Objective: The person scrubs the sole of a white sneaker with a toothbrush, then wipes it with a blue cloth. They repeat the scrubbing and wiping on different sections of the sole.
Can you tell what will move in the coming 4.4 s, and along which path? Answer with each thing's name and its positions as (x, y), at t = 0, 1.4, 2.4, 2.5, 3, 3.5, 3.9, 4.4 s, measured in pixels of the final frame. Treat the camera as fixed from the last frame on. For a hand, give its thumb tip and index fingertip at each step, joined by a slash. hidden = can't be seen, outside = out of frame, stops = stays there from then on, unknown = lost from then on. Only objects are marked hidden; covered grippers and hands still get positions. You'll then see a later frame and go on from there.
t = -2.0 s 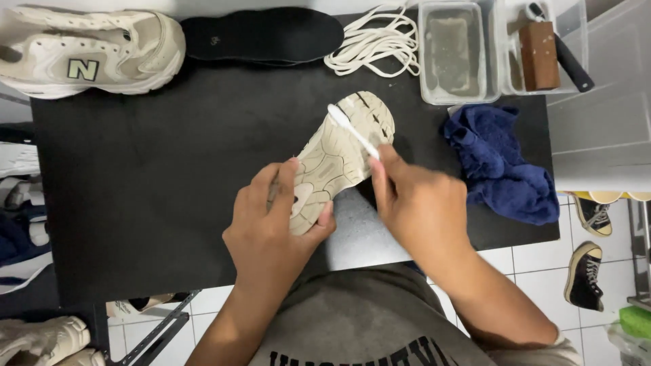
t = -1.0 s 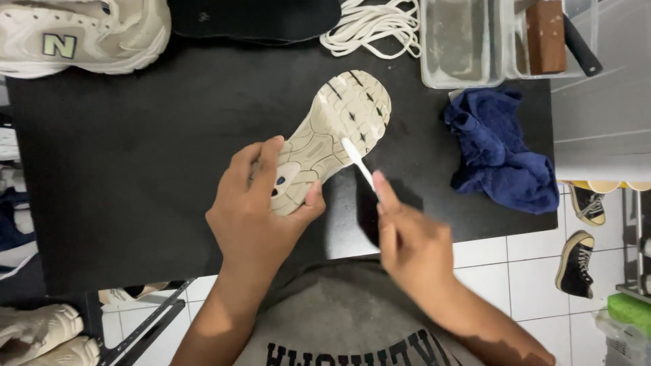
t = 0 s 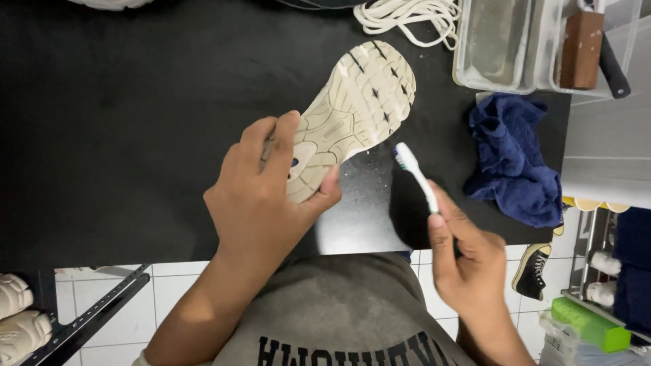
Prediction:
white sneaker with cream treaded sole: (341, 122) (343, 124) (369, 164) (370, 164) (369, 167) (361, 171) stops
white and teal toothbrush: (425, 187) (401, 165) (570, 81) (567, 74) (569, 67) stops
blue cloth: (513, 160) (513, 160) (513, 160) (513, 160) (505, 155) (446, 121) (452, 165) (462, 135)
left hand: (327, 159)/(294, 120) (330, 159)/(296, 122) (341, 194)/(332, 152) stops
right hand: (434, 223)/(435, 190) (412, 203)/(400, 191) (567, 85)/(585, 68) (567, 86)/(594, 66) (490, 141)/(499, 118) (434, 131)/(406, 114) (440, 192)/(423, 164) (427, 153)/(399, 127)

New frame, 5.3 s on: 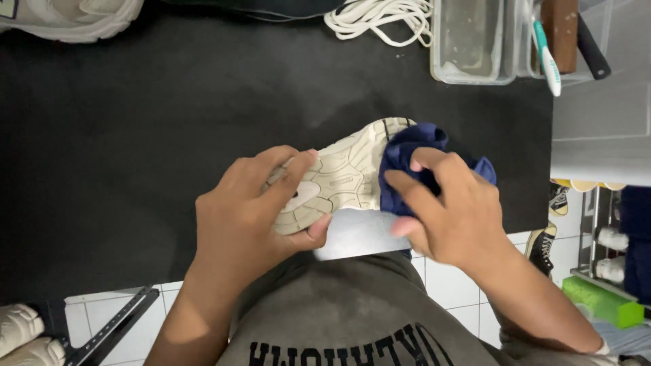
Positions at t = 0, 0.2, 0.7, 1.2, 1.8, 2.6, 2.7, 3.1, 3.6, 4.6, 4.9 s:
white sneaker with cream treaded sole: (346, 177) (345, 176) (341, 172) (341, 173) (341, 173) (343, 174) (345, 174) (343, 178) (343, 177) (352, 188) (352, 190)
blue cloth: (425, 165) (424, 167) (431, 179) (445, 176) (466, 162) (440, 164) (433, 171) (450, 130) (448, 189) (431, 137) (443, 134)
left hand: (326, 203)/(311, 162) (328, 202)/(310, 161) (327, 198)/(310, 157) (327, 200)/(310, 159) (324, 202)/(310, 155) (325, 204)/(310, 156) (326, 202)/(311, 157) (326, 203)/(314, 163) (326, 201)/(312, 162) (339, 209)/(319, 167) (338, 214)/(322, 171)
right hand: (399, 231)/(394, 173) (383, 202)/(391, 190) (399, 215)/(383, 184) (405, 208)/(378, 192) (417, 206)/(419, 189) (389, 199)/(411, 175) (401, 208)/(374, 196) (401, 160)/(410, 145) (436, 201)/(453, 180) (441, 153)/(417, 143) (455, 156)/(433, 147)

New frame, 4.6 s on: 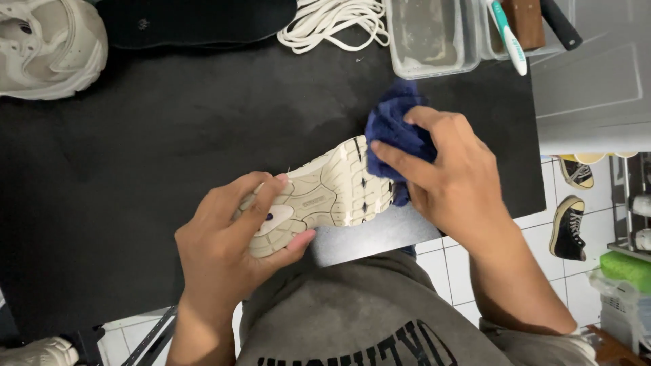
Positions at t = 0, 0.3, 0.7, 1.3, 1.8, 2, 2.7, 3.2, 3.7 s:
blue cloth: (399, 134) (410, 130) (402, 155) (445, 189) (448, 197) (436, 162) (414, 173) (428, 143) (425, 177)
right hand: (406, 150)/(378, 144) (420, 151)/(392, 146) (406, 176)/(385, 170) (448, 210)/(427, 200) (446, 247)/(438, 206) (450, 172)/(429, 151) (424, 182)/(407, 156) (432, 156)/(412, 146) (422, 193)/(409, 188)

